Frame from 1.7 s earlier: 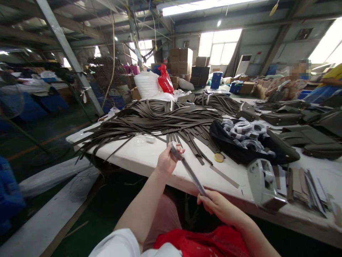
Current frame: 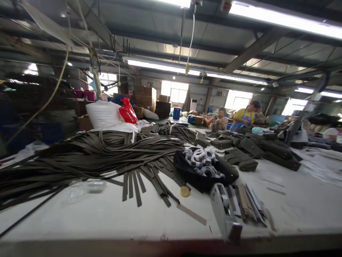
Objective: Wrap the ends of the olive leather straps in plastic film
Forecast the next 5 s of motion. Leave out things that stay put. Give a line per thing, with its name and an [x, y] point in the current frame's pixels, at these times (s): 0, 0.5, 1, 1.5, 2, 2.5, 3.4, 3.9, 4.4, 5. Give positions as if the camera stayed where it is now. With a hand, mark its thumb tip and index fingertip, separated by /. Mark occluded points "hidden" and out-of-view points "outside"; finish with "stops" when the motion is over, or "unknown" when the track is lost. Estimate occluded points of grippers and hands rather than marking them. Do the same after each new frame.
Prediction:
small white paper strip: [192, 214] [192, 214] [188, 211] [187, 210] [186, 217] outside outside hidden hidden outside

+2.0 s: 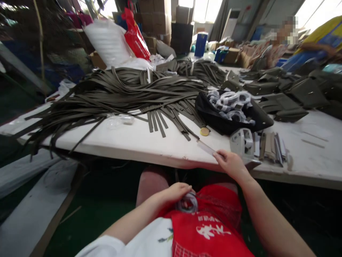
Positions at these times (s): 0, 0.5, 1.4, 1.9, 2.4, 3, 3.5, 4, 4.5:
plastic-wrapped olive strap: [187, 203] [189, 201] [193, 200] [195, 187] [198, 176] [204, 182] [205, 177] [208, 178] [210, 179]
small white paper strip: [207, 148] [194, 194] [196, 194] hidden hidden [214, 179] [221, 170] [226, 176] [229, 176]
left hand: [194, 186]/[195, 195] [196, 186]/[197, 196] [199, 194]/[194, 202] [206, 145]/[205, 141] [204, 172]/[200, 168] [213, 189]/[208, 181] [215, 168]/[214, 168] [220, 177]/[214, 174] [221, 176]/[214, 173]
right hand: [215, 155]/[215, 157] [198, 203]/[203, 207] [194, 188]/[198, 194] unknown

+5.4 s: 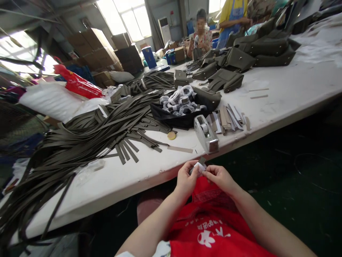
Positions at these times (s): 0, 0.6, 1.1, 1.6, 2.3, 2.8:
plastic-wrapped olive strap: [199, 169] [229, 167] [188, 126] [157, 95] [162, 104] [159, 99]
small white paper strip: [199, 168] [232, 161] hidden hidden hidden hidden
pile of coiled wrapped straps: [181, 102] [181, 102] [181, 102] [181, 102] [179, 101] [173, 91]
left hand: [200, 166]/[199, 164] [241, 177]/[241, 170] unknown
right hand: [202, 172]/[206, 179] [228, 171]/[221, 173] unknown

